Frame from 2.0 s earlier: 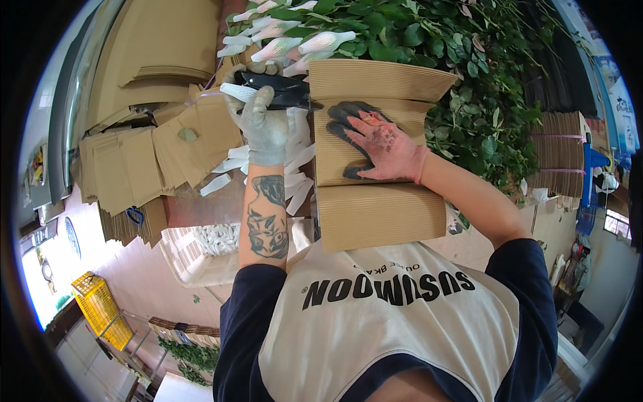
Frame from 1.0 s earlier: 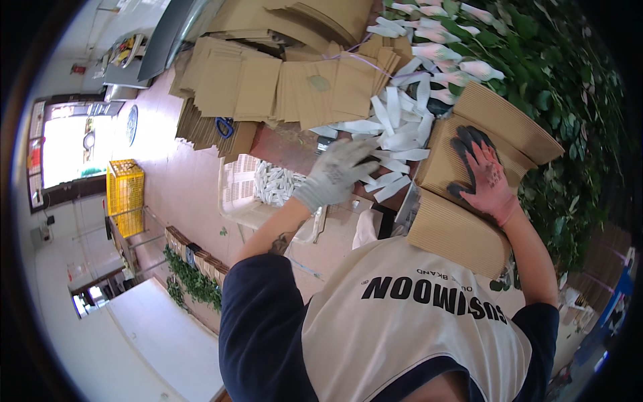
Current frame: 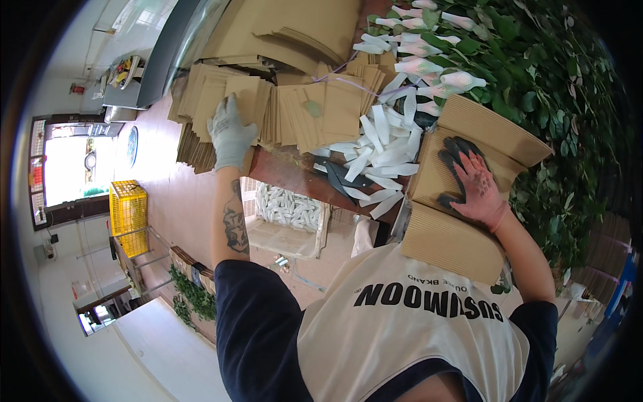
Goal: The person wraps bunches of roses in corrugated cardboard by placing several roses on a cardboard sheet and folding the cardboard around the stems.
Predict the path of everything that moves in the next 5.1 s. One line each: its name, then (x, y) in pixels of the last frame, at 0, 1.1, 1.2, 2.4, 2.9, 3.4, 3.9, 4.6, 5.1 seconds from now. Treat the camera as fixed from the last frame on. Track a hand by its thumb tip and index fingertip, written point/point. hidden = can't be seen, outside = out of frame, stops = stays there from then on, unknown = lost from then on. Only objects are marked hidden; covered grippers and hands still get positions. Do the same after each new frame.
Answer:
small cardboard piece: (242, 106) (460, 179) stops
bunch of pink roses: hidden hidden hidden (491, 31) (476, 60) outside outside (522, 19) (513, 32)
left hand: (250, 125)/(230, 94) (417, 224)/(431, 203) (417, 223)/(431, 203) (414, 109)/(418, 95) (406, 104)/(409, 86) (499, 44)/(538, 47) (475, 11)/(508, 1) outside (469, 69)/(466, 55)
right hand: (448, 203)/(453, 163) (470, 177)/(473, 183) (470, 177)/(474, 183) (510, 51)/(506, 35) (497, 70)/(488, 50) (528, 12)/outside (492, 77)/(487, 56) (527, 46)/(528, 34) (518, 55)/(514, 43)

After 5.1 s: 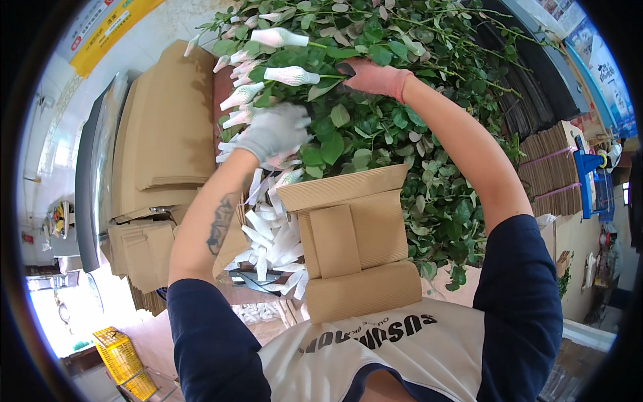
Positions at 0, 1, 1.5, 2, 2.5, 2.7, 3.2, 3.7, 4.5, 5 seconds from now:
bunch of pink roses: (332, 62) (329, 76) (333, 68) (333, 69) (329, 57) (333, 62) (381, 44) (515, 17) (369, 27) (386, 33)
left hand: (304, 132)/(299, 117) (308, 102)/(318, 99) (307, 152)/(293, 143) (300, 80)/(323, 87) (306, 125)/(296, 104) (311, 115)/(316, 106) (316, 107)/(316, 57) (309, 99)/(302, 66) (312, 134)/(321, 118) (377, 2)/outside
right hand: (345, 82)/(338, 71) (346, 97)/(338, 75) (343, 89)/(342, 60) (346, 98)/(339, 66) (340, 78)/(340, 54) (342, 90)/(341, 62) (394, 75)/(379, 41) (526, 8)/outside (384, 35)/(381, 31) (399, 56)/(390, 36)

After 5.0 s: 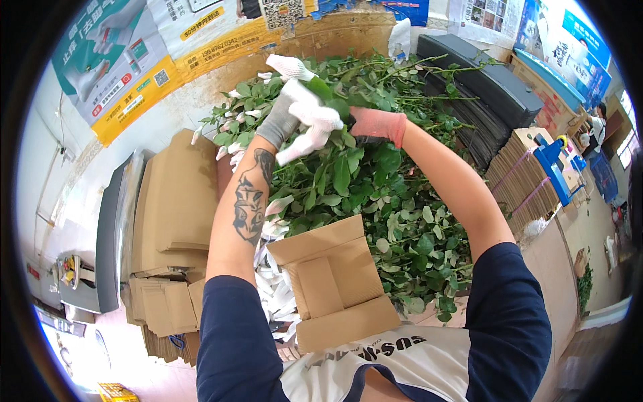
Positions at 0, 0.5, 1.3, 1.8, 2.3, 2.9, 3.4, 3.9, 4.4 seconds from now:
bunch of pink roses: (332, 119) (462, 104) (358, 87) (391, 85) (444, 83) (419, 76) (496, 91) (417, 65) (504, 90)
left hand: (318, 98)/(318, 90) (260, 142)/(265, 143) (340, 273)/(348, 239) (298, 193)/(295, 166) (291, 203)/(287, 174) (307, 184)/(301, 152) (302, 191)/(298, 156) (309, 199)/(301, 160) (318, 198)/(311, 161)
right hand: (346, 133)/(338, 118) (466, 105)/(462, 84) (370, 59)/(379, 54) (406, 78)/(402, 59) (470, 107)/(474, 93) (432, 90)/(431, 82) (509, 101)/(510, 88) (439, 76)/(441, 70) (525, 76)/(526, 72)

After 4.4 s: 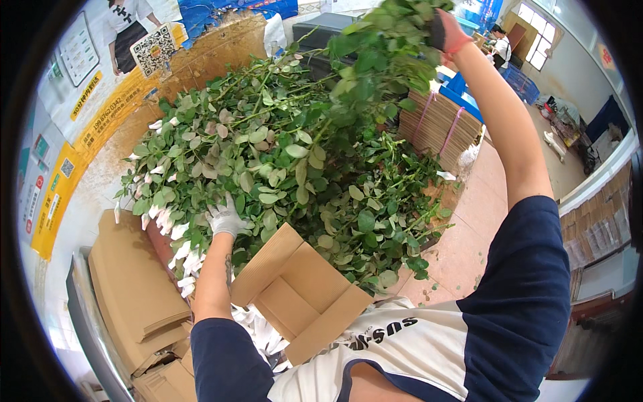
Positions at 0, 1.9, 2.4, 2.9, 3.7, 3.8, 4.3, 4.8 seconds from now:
bunch of pink roses: (387, 45) (401, 43) (396, 19) (415, 28) (388, 23) (377, 24) (386, 30) (413, 42)
left hand: (248, 223)/(226, 192) (213, 174)/(212, 162) (212, 160)/(209, 157) (230, 161)/(223, 159) (237, 171)/(219, 152) (266, 185)/(247, 161) (240, 163)/(235, 158) (251, 175)/(248, 162)
right hand: (405, 24)/(406, 20) (440, 30)/(438, 15) (439, 27)/(428, 5) (435, 31)/(434, 11) (418, 15)/outside (417, 17)/outside (414, 38)/(410, 14) (443, 47)/(447, 25)

